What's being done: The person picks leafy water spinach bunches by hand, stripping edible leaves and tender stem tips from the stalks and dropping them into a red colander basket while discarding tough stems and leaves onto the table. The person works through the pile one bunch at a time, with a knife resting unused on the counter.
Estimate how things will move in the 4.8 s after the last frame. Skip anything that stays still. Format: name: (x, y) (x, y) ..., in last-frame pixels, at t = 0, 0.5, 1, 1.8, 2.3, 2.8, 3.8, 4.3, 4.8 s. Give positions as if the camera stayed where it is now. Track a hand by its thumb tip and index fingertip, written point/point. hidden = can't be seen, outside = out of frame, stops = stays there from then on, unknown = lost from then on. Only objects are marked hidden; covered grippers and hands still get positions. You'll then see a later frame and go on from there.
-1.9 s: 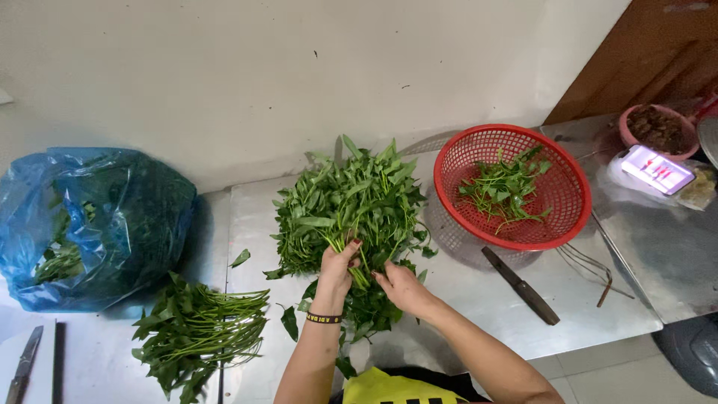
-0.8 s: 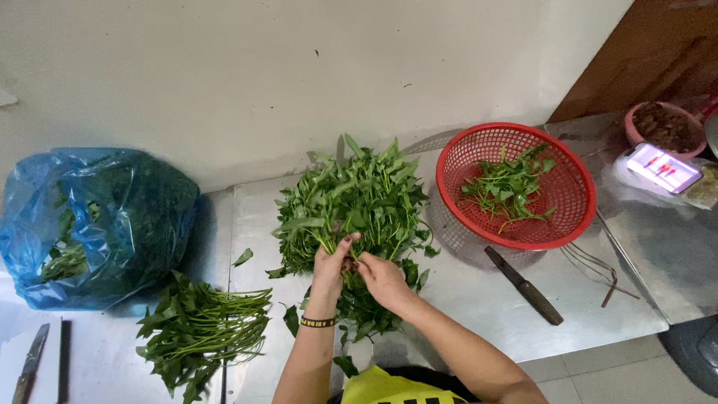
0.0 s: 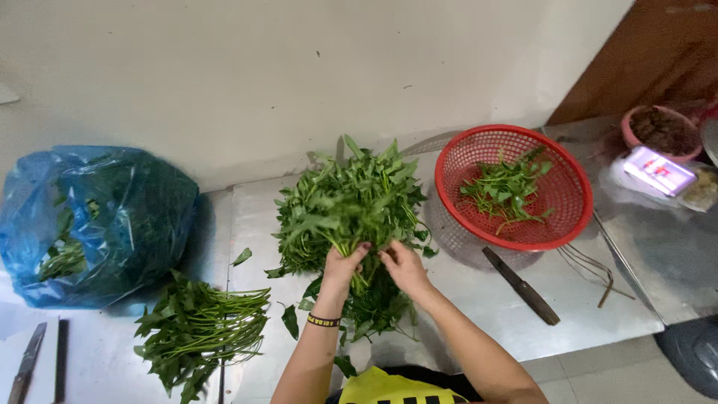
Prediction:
water spinach bunch: (337, 229) (323, 227) (318, 222) (309, 225) (297, 230) (330, 230) (326, 229) (298, 232) (312, 228)
left hand: (364, 243)/(361, 238) (342, 233)/(337, 230) (339, 230)/(337, 226) (326, 228)/(328, 223) (310, 231)/(309, 226) (362, 231)/(361, 225) (352, 239)/(349, 235) (311, 230)/(313, 229) (340, 231)/(340, 229)
right hand: (379, 252)/(384, 251) (369, 289)/(370, 280) (374, 277)/(378, 263) (364, 283)/(368, 277) (374, 228)/(381, 226) (391, 262)/(397, 262) (363, 262)/(368, 259) (377, 241)/(387, 233) (398, 232)/(398, 232)

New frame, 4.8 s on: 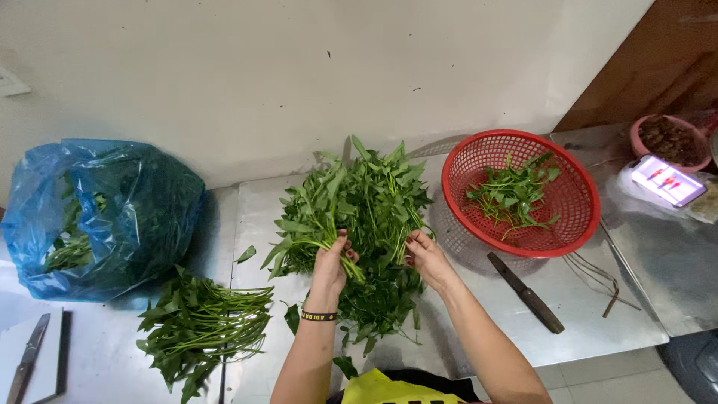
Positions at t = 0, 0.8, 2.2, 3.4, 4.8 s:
water spinach bunch: (317, 228) (340, 229) (315, 239) (304, 234) (326, 228)
left hand: (345, 232)/(345, 230) (370, 241)/(370, 240) (341, 241)/(346, 243) (334, 230)/(334, 233) (356, 230)/(359, 232)
right hand: (404, 235)/(403, 235) (378, 249)/(378, 248) (386, 231)/(377, 230) (381, 228)/(383, 226) (375, 260)/(376, 255)

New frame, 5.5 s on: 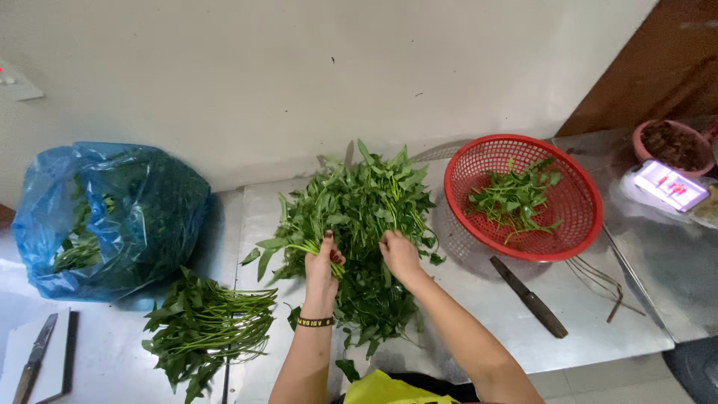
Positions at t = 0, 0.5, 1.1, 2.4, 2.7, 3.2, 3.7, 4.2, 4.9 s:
water spinach bunch: (304, 237) (305, 238) (314, 235) (322, 223) (330, 229) (302, 240) (330, 228) (321, 229) (318, 231)
left hand: (330, 232)/(332, 237) (330, 229)/(333, 231) (343, 231)/(343, 229) (357, 233)/(356, 229) (365, 241)/(364, 240) (320, 230)/(328, 228) (371, 237)/(372, 236) (363, 238)/(364, 238) (353, 233)/(355, 235)
right hand: (376, 242)/(381, 236) (438, 217)/(436, 207) (378, 248)/(380, 242) (379, 261)/(378, 254) (372, 235)/(374, 233) (389, 240)/(394, 236) (384, 249)/(390, 246) (374, 258)/(378, 258) (364, 258)/(368, 257)

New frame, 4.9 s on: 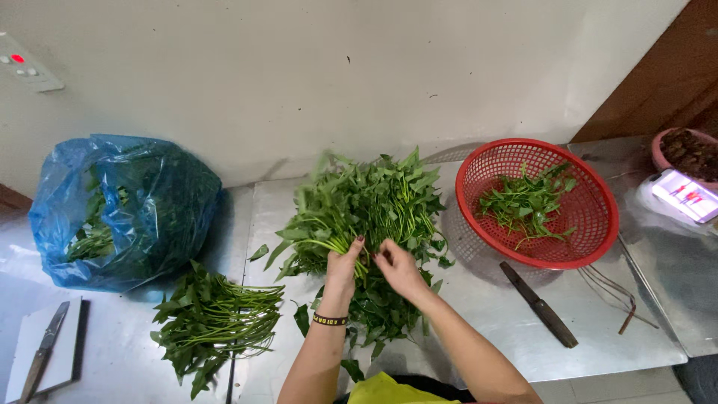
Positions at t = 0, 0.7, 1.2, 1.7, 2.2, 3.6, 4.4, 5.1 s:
water spinach bunch: (328, 230) (326, 227) (326, 229) (296, 234) (311, 233) (314, 230) (334, 228) (328, 231)
left hand: (362, 233)/(364, 235) (369, 234)/(369, 237) (363, 233)/(367, 238) (325, 227)/(331, 230) (336, 229)/(339, 236) (348, 230)/(350, 228) (368, 231)/(370, 233) (358, 230)/(362, 223)
right hand: (373, 259)/(377, 257) (393, 243)/(398, 238) (381, 266)/(386, 262) (380, 302)/(381, 287) (427, 211)/(425, 210) (386, 294)/(392, 291) (393, 260)/(398, 260) (418, 239)/(402, 239)

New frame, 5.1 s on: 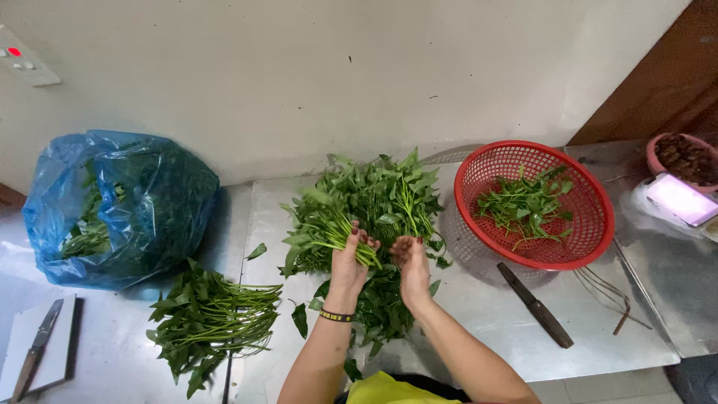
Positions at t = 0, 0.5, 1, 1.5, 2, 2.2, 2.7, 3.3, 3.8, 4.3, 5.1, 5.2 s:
water spinach bunch: (328, 230) (294, 243) (143, 261) (195, 314) (215, 307) (222, 305) stops
small water spinach bunch: hidden hidden hidden hidden hidden hidden (400, 217) (385, 222) (366, 212) (376, 213) (353, 201) (353, 197)
left hand: (357, 230)/(361, 222) (338, 240)/(341, 233) (236, 265)/(229, 254) (239, 297)/(232, 275) (246, 293)/(235, 270) (251, 276)/(245, 266) (399, 228)/(398, 224) (390, 226)/(397, 224) (376, 208)/(381, 205) (386, 211)/(388, 213) (367, 203)/(369, 204) (364, 200)/(367, 200)
right hand: (417, 239)/(401, 239) (358, 232)/(357, 215) (229, 282)/(226, 259) (248, 304)/(244, 286) (281, 302)/(278, 286) (356, 262)/(351, 251) (412, 241)/(416, 237) (403, 237)/(396, 235) (394, 263)/(394, 262) (405, 260)/(407, 247) (603, 217)/(603, 196) (641, 213)/(659, 190)

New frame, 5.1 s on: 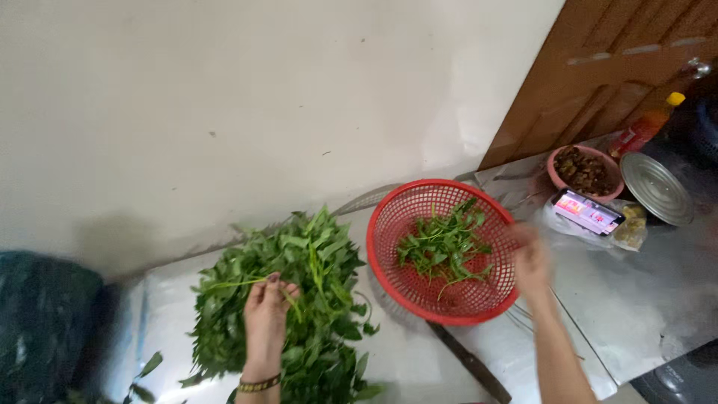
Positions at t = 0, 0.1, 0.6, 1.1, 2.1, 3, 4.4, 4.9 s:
small water spinach bunch: (256, 282) (255, 278) (257, 257) (252, 262) (270, 298) (235, 322) (248, 334) (243, 331)
left hand: (272, 281)/(276, 280) (268, 278)/(273, 276) (267, 257)/(272, 256) (266, 267)/(269, 258) (282, 307)/(285, 307) (238, 319)/(242, 319) (248, 333)/(252, 334) (241, 340)/(248, 334)
right hand: (515, 251)/(512, 229) (553, 235)/(563, 210) (539, 230)/(567, 205) (527, 271)/(536, 259) (320, 309)/(315, 296) (282, 357)/(284, 354) (306, 350)/(307, 347) (268, 341)/(263, 338)

